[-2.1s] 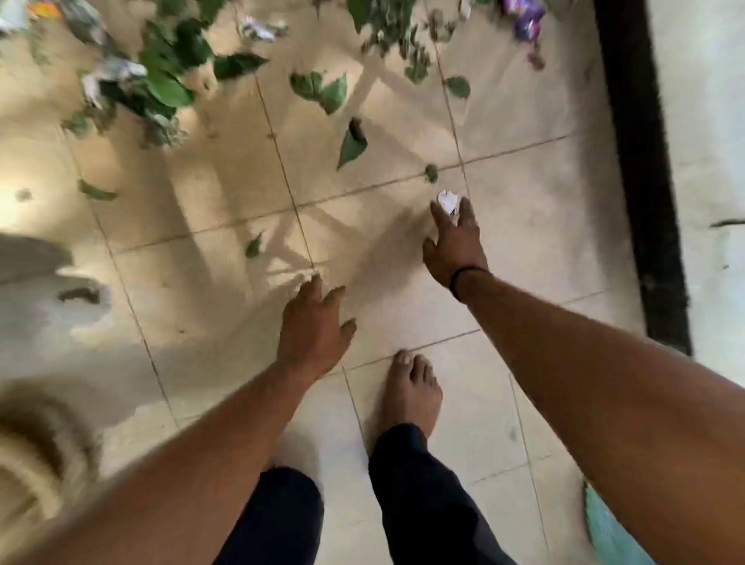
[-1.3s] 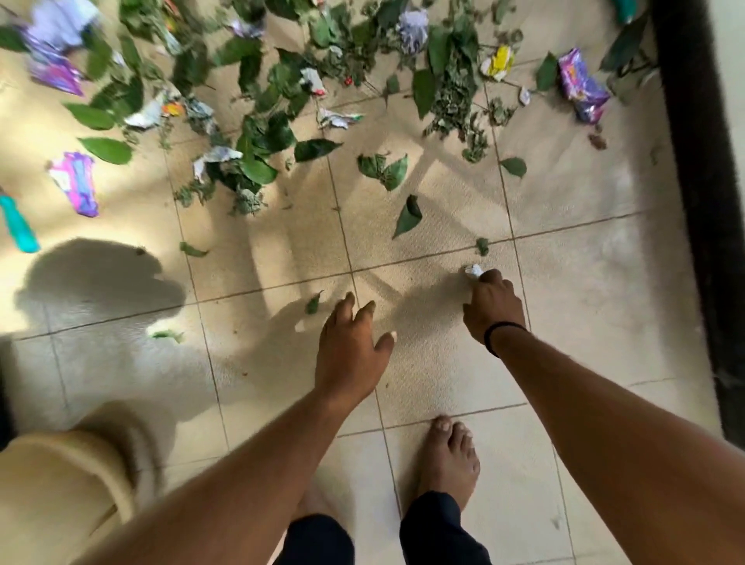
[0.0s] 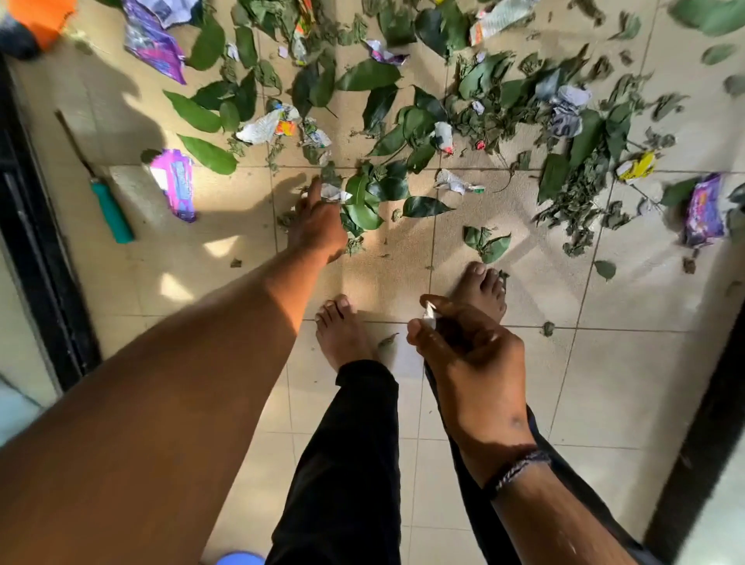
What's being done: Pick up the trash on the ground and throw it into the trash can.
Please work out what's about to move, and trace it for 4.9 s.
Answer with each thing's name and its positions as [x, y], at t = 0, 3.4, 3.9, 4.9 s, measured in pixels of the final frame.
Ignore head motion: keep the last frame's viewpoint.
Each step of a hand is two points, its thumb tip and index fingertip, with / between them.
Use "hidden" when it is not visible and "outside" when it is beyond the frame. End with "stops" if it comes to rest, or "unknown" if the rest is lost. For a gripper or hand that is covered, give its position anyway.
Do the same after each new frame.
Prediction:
small white paper scraps: [430, 312] [508, 329] [554, 302] [542, 298]
left hand: [324, 231]/[323, 210] [587, 277]/[600, 257] [466, 172]/[473, 138] [435, 150]/[442, 138]
right hand: [416, 323]/[424, 299] [567, 256]/[517, 258] [569, 227]/[582, 264] [569, 198]/[540, 236]

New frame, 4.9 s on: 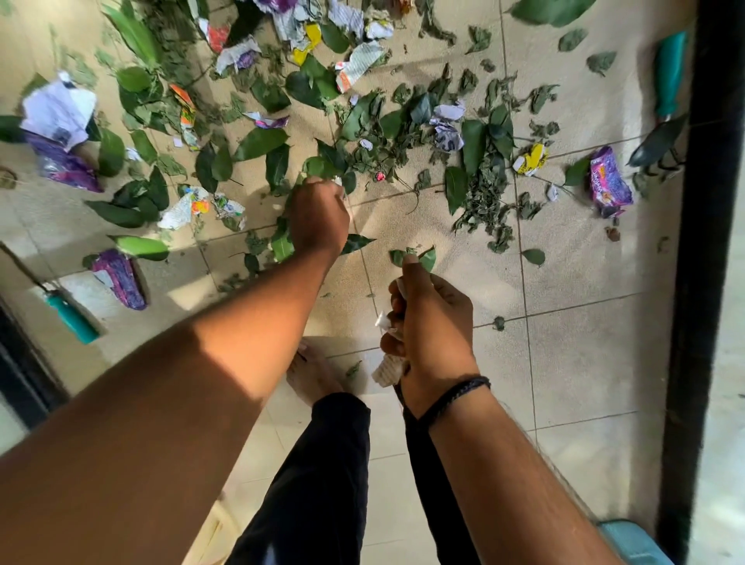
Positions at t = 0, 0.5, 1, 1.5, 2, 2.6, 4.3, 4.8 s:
small white paper scraps: [390, 350] [376, 362] [392, 344] [383, 348] [401, 332] [404, 332] hidden [419, 328]
white and red paper scrap: [339, 186] [369, 244] hidden hidden hidden hidden hidden hidden
crumpled lavender paper ball: [447, 135] [447, 135] [447, 135] [447, 135] [447, 135] [447, 135] [447, 135] [421, 167]
left hand: [329, 200]/[334, 186] [361, 269]/[357, 252] [364, 215]/[369, 209] [374, 199]/[379, 186] [417, 274]/[420, 257] [367, 189]/[376, 169] [434, 168]/[441, 162] [437, 180]/[431, 189]
right hand: [404, 249]/[385, 289] [401, 264]/[382, 287] [424, 258]/[396, 271] [408, 260]/[382, 285] [445, 247]/[417, 272] [453, 231]/[428, 283] unknown

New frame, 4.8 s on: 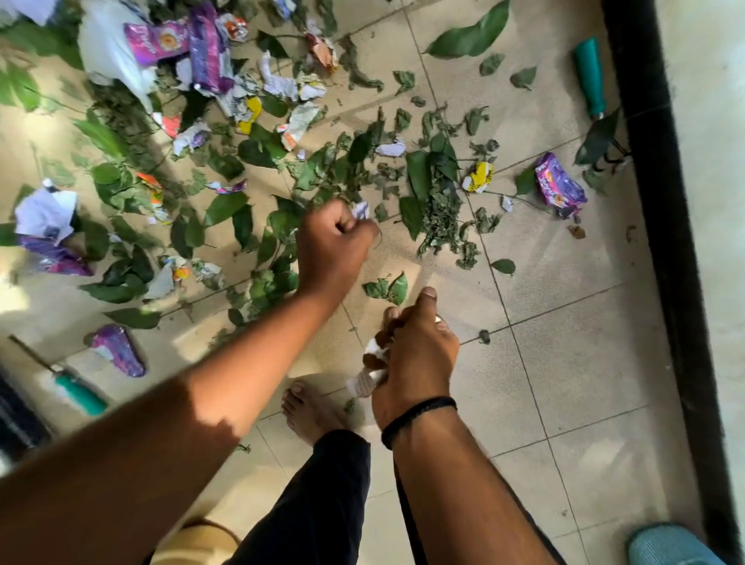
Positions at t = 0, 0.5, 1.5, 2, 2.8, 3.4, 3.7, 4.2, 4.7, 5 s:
small white paper scraps: [370, 367] [371, 353] hidden hidden hidden outside outside outside outside hidden
crumpled lavender paper ball: [360, 211] [277, 386] hidden hidden hidden outside outside hidden hidden hidden
left hand: [368, 225]/[361, 234] [232, 420]/[254, 402] unknown
right hand: [422, 291]/[401, 329] [357, 353]/[322, 368] unknown

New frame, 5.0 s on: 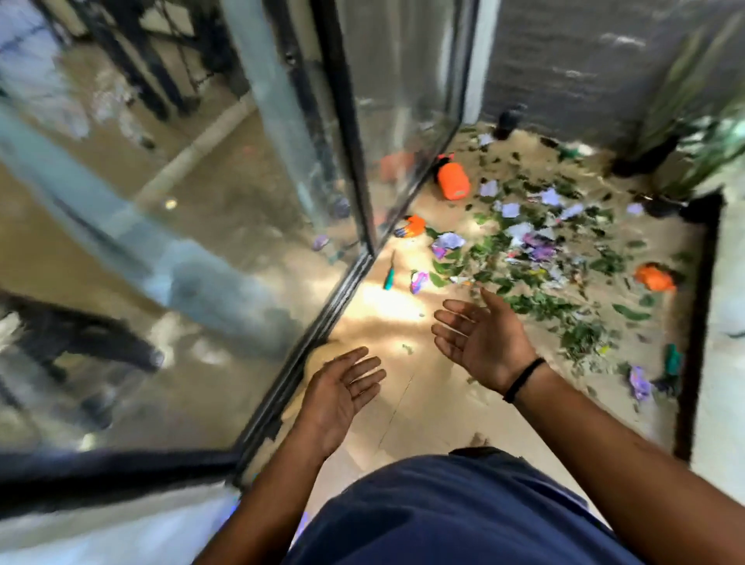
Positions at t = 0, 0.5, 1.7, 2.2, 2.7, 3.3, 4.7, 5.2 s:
pink and purple snack wrapper: [419, 281] [419, 281] [419, 281] [422, 280] [473, 245] [485, 245] [503, 248] [511, 242]
white and orange wrapper: hidden hidden [462, 286] [462, 286] [462, 286] [462, 286] [510, 301] [519, 298]
left hand: [352, 359]/[369, 354] [454, 269]/[458, 270] [435, 272]/[435, 273] [425, 292]/[416, 294] [468, 264]/[466, 263] [455, 282]/[455, 284] [490, 257]/[486, 264] unknown
right hand: [479, 290]/[447, 308] [543, 250]/[526, 256] [459, 251]/[452, 255] [457, 249]/[451, 256] [468, 256]/[469, 256] [480, 256]/[478, 257] [494, 256]/[492, 265] unknown

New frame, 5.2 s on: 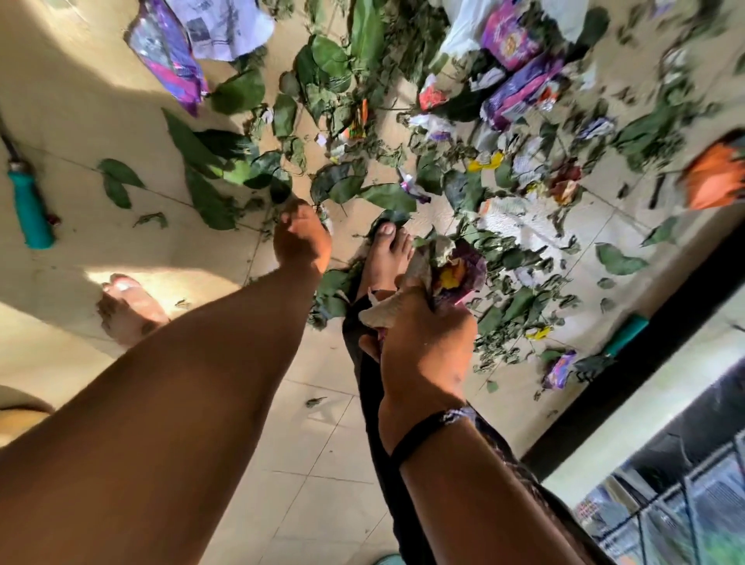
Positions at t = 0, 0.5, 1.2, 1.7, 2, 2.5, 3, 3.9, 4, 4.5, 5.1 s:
pink and purple snack wrapper: [428, 274] [467, 263] [322, 292] [346, 272] [344, 244] [310, 235] [318, 242] hidden hidden hidden hidden
white and orange wrapper: [421, 262] [443, 258] [333, 260] [356, 257] [346, 248] [326, 244] [328, 233] hidden hidden hidden hidden
small grey-white crumpled scrap: [320, 221] [323, 216] [254, 297] hidden hidden hidden hidden hidden hidden hidden hidden
white printed paper sheet: [223, 26] [223, 26] [223, 26] [223, 26] outside [214, 14] outside hidden hidden hidden hidden

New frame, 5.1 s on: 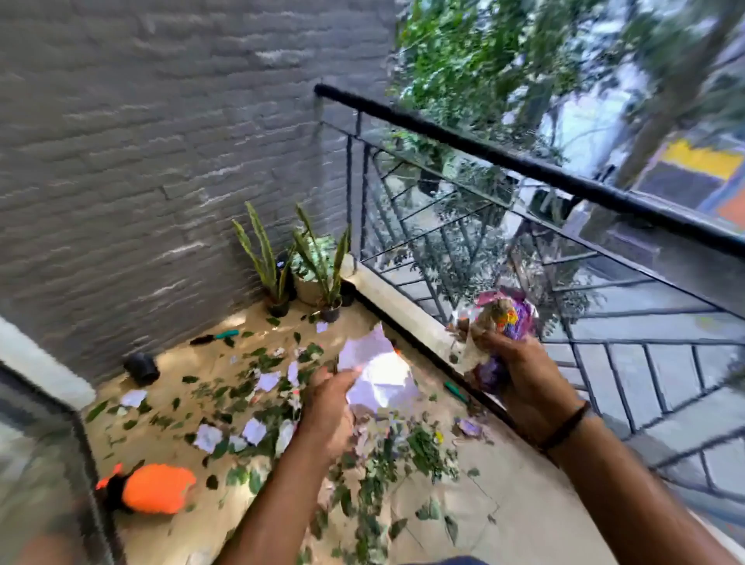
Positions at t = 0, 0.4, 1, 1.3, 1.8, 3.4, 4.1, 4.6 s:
pink and purple snack wrapper: [505, 326] [712, 438] outside outside hidden outside outside hidden
white and orange wrapper: [495, 316] outside outside outside hidden outside hidden hidden
white printed paper sheet: [377, 370] [588, 419] outside outside hidden outside outside hidden
left hand: [366, 368]/[369, 364] [579, 408]/[598, 404] outside outside unknown
right hand: [480, 338]/[470, 332] [716, 459]/[694, 432] outside outside unknown

